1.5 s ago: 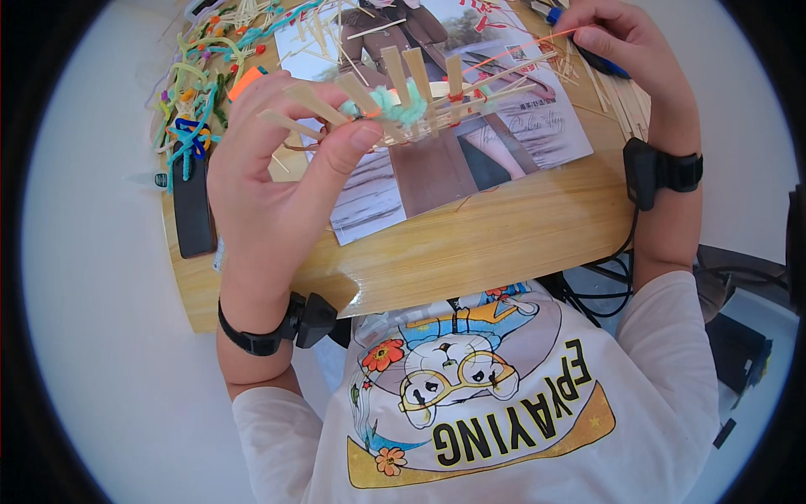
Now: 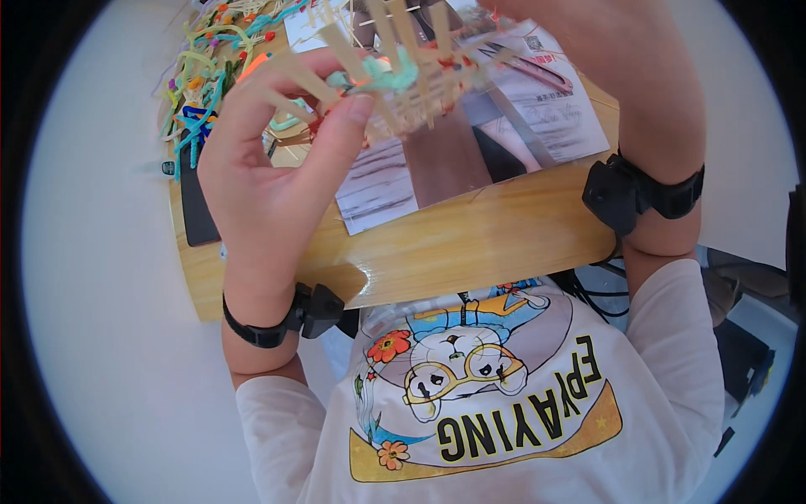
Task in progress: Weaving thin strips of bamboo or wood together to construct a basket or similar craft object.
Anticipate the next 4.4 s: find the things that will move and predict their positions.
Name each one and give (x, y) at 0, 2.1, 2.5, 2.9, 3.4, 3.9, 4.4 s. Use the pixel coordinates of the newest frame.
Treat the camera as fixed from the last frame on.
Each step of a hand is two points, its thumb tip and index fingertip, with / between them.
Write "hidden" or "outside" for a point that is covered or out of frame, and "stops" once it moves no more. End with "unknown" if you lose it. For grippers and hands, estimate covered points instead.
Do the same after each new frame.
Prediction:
woven bamboo strip lattice: (409, 86) (388, 129) (404, 130) (395, 110) (323, 124) (323, 101) (328, 89)
length of orange thread: (456, 31) (412, 98) (423, 99) (422, 100) (353, 92) (355, 93) (370, 84)
left hand: (356, 106)/(336, 83) (357, 144)/(349, 123) (366, 146)/(369, 119) (358, 142)/(374, 118) (349, 120)/(334, 101) (319, 102)/(293, 109) (343, 108)/(306, 79)
right hand: outside (421, 77)/(427, 105) (427, 95)/(445, 99) (452, 88)/(469, 86) (437, 116)/(438, 102) (417, 122)/(404, 109) (406, 92)/(393, 80)

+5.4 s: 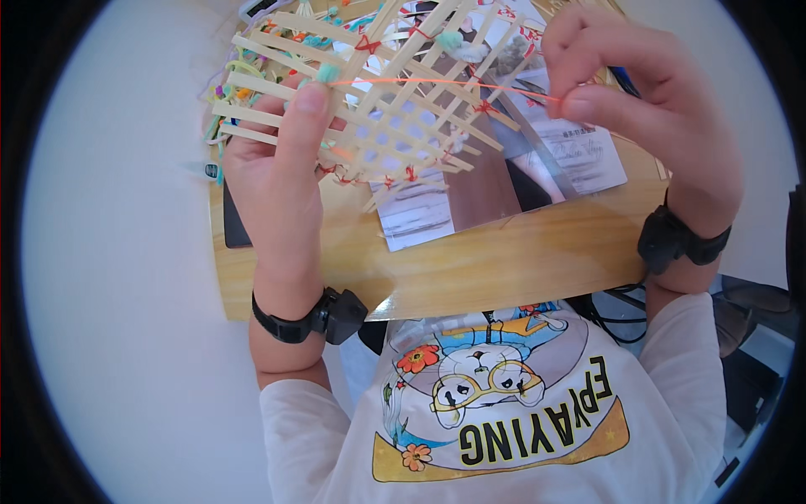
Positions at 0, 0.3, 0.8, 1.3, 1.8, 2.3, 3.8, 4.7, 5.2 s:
woven bamboo strip lattice: (384, 101) (391, 95) (398, 98) (435, 183) (448, 178) (465, 214) stops
length of orange thread: (447, 83) (520, 30) (557, 4) (581, 82) (501, 148) (501, 143) (512, 135) (474, 147) (472, 151)
left hand: (307, 73)/(317, 78) (294, 75)/(317, 77) (312, 77)/(326, 80) (416, 115)/(410, 129) (438, 137)/(411, 89) (446, 136)/(444, 97) (469, 162)/(466, 152) (460, 158)/(454, 149) (460, 159)/(451, 149)
right hand: (569, 135)/(553, 95) (674, 73)/(657, 51) unknown

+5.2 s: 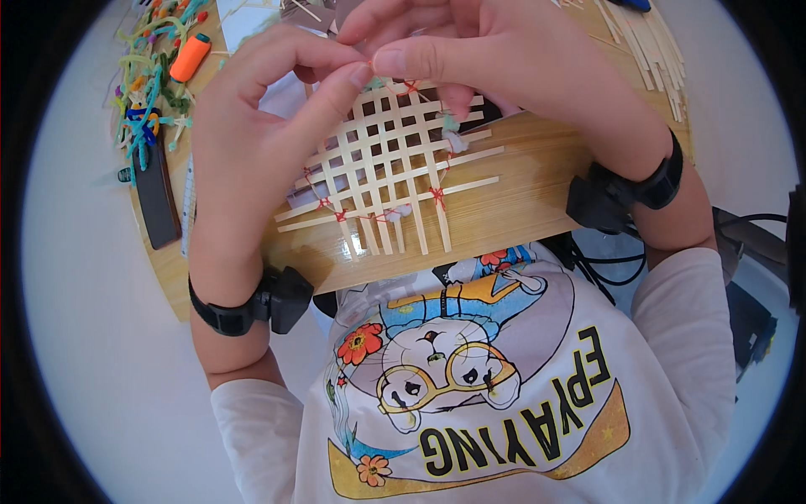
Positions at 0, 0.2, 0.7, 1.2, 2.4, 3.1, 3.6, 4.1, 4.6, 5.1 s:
woven bamboo strip lattice: (384, 149) (384, 149) (384, 149) (388, 150) (390, 149) (377, 135) (375, 134) (376, 134) (383, 138) (359, 130)
length of orange thread: (370, 62) (376, 63) (381, 43) (387, 69) (384, 67) (381, 70) (390, 66) (385, 67) (374, 73) (373, 49)
left hand: (357, 76)/(346, 67) (355, 79)/(347, 67) (345, 76)/(337, 41) (377, 79)/(367, 57) (347, 78)/(333, 18) (322, 57)/(312, 9) (321, 57)/(313, 6) (324, 56)/(312, 8) (342, 66)/(327, 11) (254, 17)/(337, 4)
right hand: (385, 51)/(371, 39) (378, 56)/(357, 58) (399, 42)/(394, 45) (413, 67)/(408, 58) (431, 84)/(430, 68) (402, 73)/(402, 62) (403, 57)/(407, 46) (399, 62)/(408, 52) (398, 78)/(397, 63) (396, 53)/(405, 43)

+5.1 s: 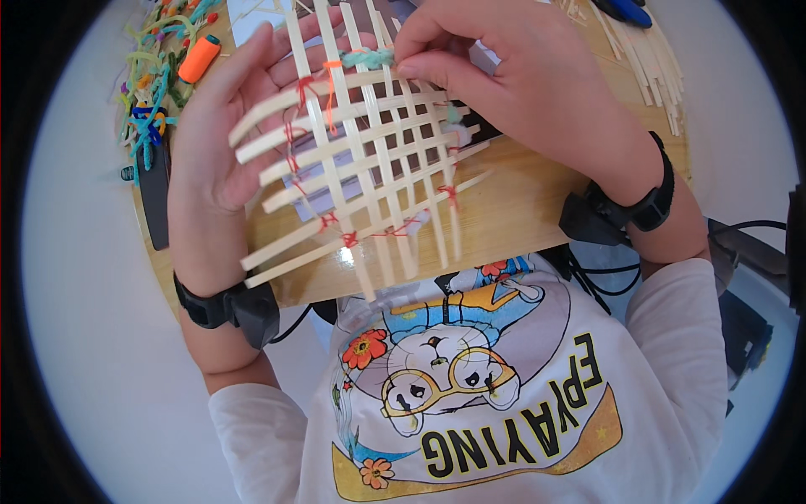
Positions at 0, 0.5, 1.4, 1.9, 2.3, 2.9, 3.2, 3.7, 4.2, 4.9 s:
woven bamboo strip lattice: (375, 145) (361, 131) (365, 140) (348, 143) (341, 152) (324, 153) (321, 146) (316, 143) (322, 141) (333, 168)
length of orange thread: (392, 67) (390, 58) (394, 64) (386, 64) (417, 42) (395, 76) (393, 76) (271, 70) (400, 62) (348, 72)
left hand: (274, 26)/(355, 18) (248, 111)/(287, 71) (266, 149)/(278, 104) (277, 157)/(282, 108) (281, 156)/(288, 98) (289, 93)/(332, 28) (259, 44)/(276, 13) (179, 72)/(191, 70) (272, 62)/outside (310, 61)/(325, 45)
right hand: (414, 73)/(421, 62) (415, 66)/(422, 57) (408, 76)/(419, 65) (404, 78)/(408, 60) (368, 83)/(357, 18) (406, 148)/(402, 106) (406, 133)/(402, 101) (414, 134)/(397, 95) (407, 119)/(398, 93) (414, 138)/(396, 111)

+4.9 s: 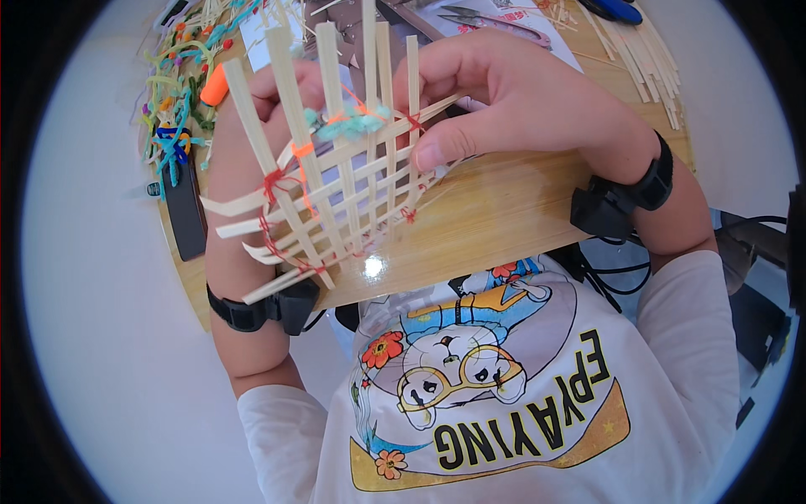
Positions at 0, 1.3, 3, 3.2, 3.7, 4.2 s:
woven bamboo strip lattice: (345, 186) (361, 98) stops
length of orange thread: (353, 98) (364, 92) (419, 149) (440, 179) (449, 201) (437, 188)
left hand: (318, 91)/(330, 74) (305, 88)/(297, 75) (376, 171)/(378, 153) (389, 209)/(391, 192) (411, 220)/(416, 201) (387, 196)/(408, 184)
right hand: (414, 156)/(398, 132) (443, 109)/(404, 86) (432, 157)/(403, 146) (463, 169)/(449, 175) (454, 224)/(404, 182) (451, 193)/(447, 184)

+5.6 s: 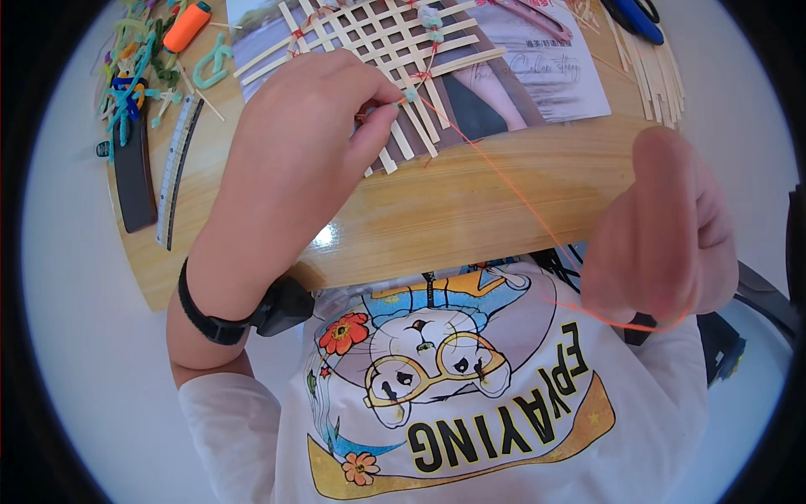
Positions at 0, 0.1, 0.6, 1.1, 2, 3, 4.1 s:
woven bamboo strip lattice: (375, 40) (375, 42) (375, 42) (379, 42) outside outside (330, 20)
length of orange thread: (523, 202) (529, 201) (521, 203) (515, 192) (393, 57) (366, 143) outside
left hand: (376, 108)/(378, 96) (378, 110)/(379, 98) (394, 110)/(406, 85) (401, 103)/(402, 86) (280, 23)/outside (265, 29)/outside (199, 39)/outside
right hand: (681, 305)/(673, 264) (702, 273)/(685, 241) (658, 331)/(648, 311) (615, 306)/(592, 283) (515, 165)/(499, 150) (464, 338)/(431, 335) unknown

